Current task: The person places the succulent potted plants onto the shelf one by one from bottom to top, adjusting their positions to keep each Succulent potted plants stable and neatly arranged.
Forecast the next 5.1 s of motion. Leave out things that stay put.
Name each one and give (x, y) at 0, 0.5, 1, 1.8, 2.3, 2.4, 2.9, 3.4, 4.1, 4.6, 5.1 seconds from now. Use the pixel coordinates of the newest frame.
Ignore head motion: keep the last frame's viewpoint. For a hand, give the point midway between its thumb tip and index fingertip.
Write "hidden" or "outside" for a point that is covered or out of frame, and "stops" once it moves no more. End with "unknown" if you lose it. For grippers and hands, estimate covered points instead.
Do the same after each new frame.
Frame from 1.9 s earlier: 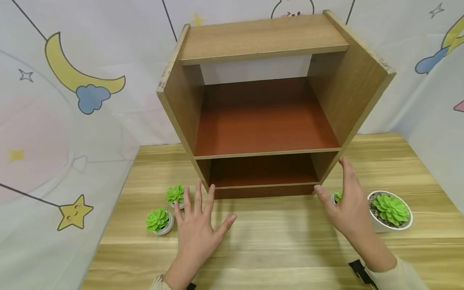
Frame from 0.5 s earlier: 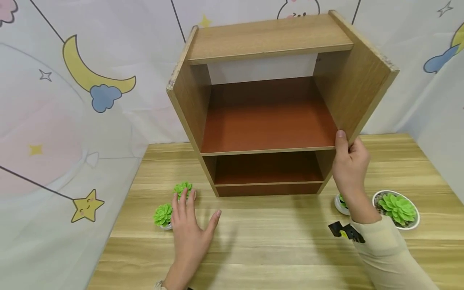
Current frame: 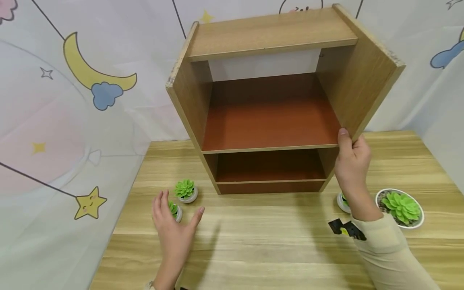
left hand: (183, 198) (169, 201) (164, 202) (166, 208) (166, 213) (166, 213) (167, 213) (168, 213) (170, 212) (175, 210) (180, 210)

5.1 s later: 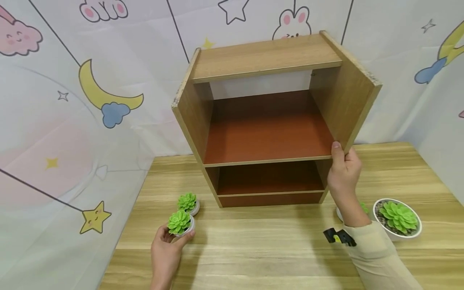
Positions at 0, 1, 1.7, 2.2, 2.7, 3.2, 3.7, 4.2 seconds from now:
small green succulent in white pot: (181, 224) (191, 222) (201, 219) (209, 214) (211, 210) (217, 210) (220, 211) (224, 210)
left hand: (182, 224) (192, 224) (201, 220) (208, 214) (210, 211) (217, 213) (219, 213) (224, 213)

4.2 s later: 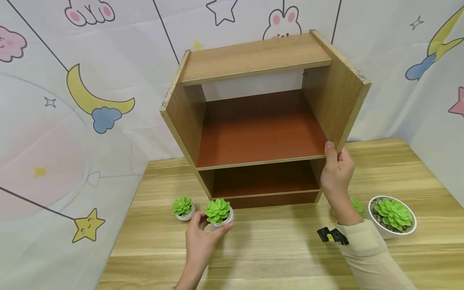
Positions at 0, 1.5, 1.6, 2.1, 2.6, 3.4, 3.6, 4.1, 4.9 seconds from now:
small green succulent in white pot: (220, 213) (234, 205) (233, 204) (231, 201) (227, 198) (229, 197) (229, 196) (229, 194) (230, 191)
left hand: (219, 216) (232, 206) (232, 205) (231, 202) (227, 199) (229, 199) (229, 198) (228, 195) (230, 192)

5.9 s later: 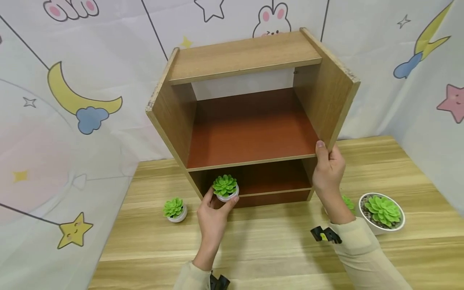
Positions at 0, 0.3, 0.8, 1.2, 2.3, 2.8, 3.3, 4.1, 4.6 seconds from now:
left hand: (222, 190) (223, 188) (223, 187) (223, 186) (220, 193) (199, 202) (162, 206) (166, 207) (168, 207)

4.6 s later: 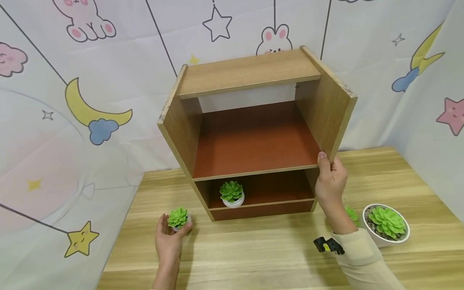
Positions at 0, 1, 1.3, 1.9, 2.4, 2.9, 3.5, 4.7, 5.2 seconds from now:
small green succulent in white pot: (180, 219) (180, 219) (180, 219) (182, 220) (184, 219) (187, 219) (193, 218) (200, 221) (202, 221)
left hand: (173, 217) (178, 218) (178, 217) (180, 218) (183, 217) (186, 217) (192, 216) (199, 220) (201, 220)

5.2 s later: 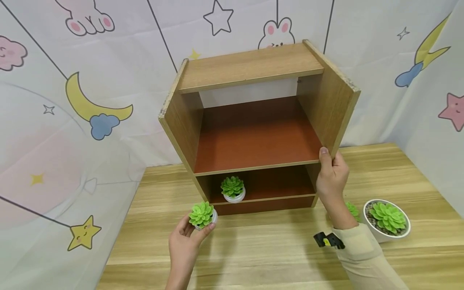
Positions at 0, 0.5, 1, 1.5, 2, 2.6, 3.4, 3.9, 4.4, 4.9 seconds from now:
small green succulent in white pot: (204, 215) (206, 216) (209, 217) (214, 218) (222, 217) (226, 219) (230, 219) (234, 219) (237, 219) (240, 219)
left hand: (203, 215) (205, 215) (208, 216) (212, 216) (220, 214) (223, 217) (228, 217) (232, 217) (236, 218) (237, 219)

